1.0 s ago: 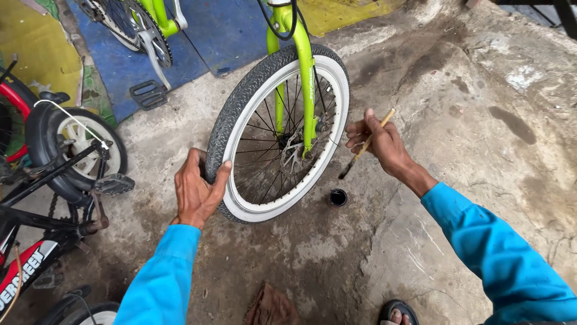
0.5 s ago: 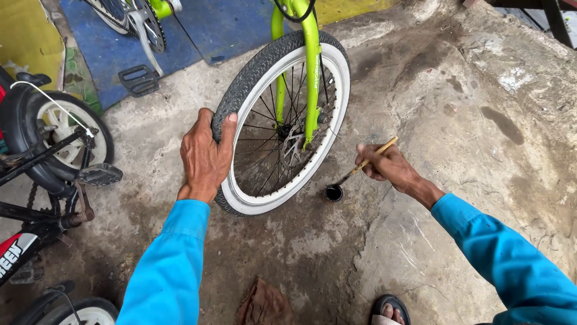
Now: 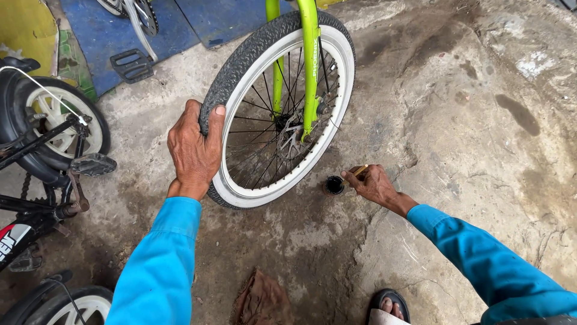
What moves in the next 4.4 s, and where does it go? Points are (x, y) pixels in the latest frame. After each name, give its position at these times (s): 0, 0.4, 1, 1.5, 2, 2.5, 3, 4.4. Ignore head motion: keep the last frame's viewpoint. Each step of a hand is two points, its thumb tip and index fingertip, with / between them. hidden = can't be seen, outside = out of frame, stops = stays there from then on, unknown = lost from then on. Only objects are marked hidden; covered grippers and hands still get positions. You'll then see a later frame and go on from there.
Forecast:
wooden-handled paintbrush: (355, 173) (350, 179) (351, 179) (354, 178) (355, 172) (291, 165) (276, 177) (269, 179)
right hand: (340, 173)/(348, 181) (341, 178)/(341, 179) (341, 179)/(341, 179) (348, 179)/(347, 175) (353, 171)/(346, 171) (292, 163)/(289, 155) (278, 176)/(275, 169) (268, 178)/(266, 171)

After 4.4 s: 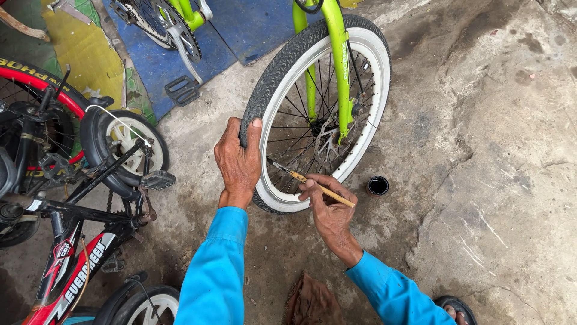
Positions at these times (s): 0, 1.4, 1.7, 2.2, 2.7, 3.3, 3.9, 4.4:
wooden-handled paintbrush: (311, 183) (330, 176) (327, 174) (325, 183) (322, 186) (327, 185) (305, 194) (303, 186)
right hand: (310, 182)/(307, 176) (330, 174)/(326, 169) (329, 173)/(326, 169) (320, 186)/(320, 177) (317, 189)/(318, 180) (319, 188)/(322, 177) (296, 206)/(306, 182) (288, 196)/(307, 171)

